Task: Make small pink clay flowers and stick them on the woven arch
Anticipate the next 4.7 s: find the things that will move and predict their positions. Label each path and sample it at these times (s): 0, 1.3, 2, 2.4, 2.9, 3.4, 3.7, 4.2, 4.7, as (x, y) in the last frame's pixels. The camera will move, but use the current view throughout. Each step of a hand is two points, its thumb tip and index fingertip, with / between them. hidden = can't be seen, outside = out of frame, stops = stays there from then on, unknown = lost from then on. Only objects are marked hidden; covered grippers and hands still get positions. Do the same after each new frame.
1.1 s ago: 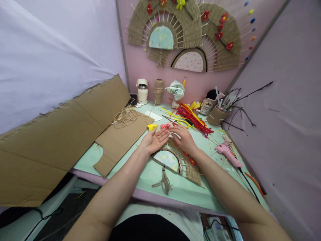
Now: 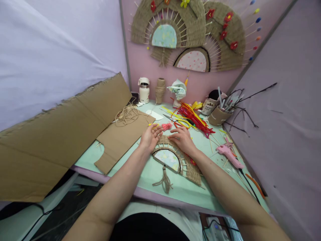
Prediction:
pink clay in a clear packet: (167, 126) (167, 126) (167, 126) (167, 126) (174, 124) (176, 128) stops
left hand: (154, 125)/(157, 125) (155, 125)/(157, 125) (155, 125)/(157, 125) (168, 123)/(166, 120) (173, 126)/(172, 124) (175, 129)/(176, 128) (175, 130)/(176, 128) (174, 131)/(175, 130) (176, 131)/(176, 130)
right hand: (170, 138)/(168, 138) (173, 140)/(168, 139) (176, 139)/(169, 137) (179, 134)/(174, 132) (183, 128)/(180, 126) (181, 129)/(178, 129) (181, 130)/(176, 129) (176, 132)/(175, 132) (178, 131)/(176, 131)

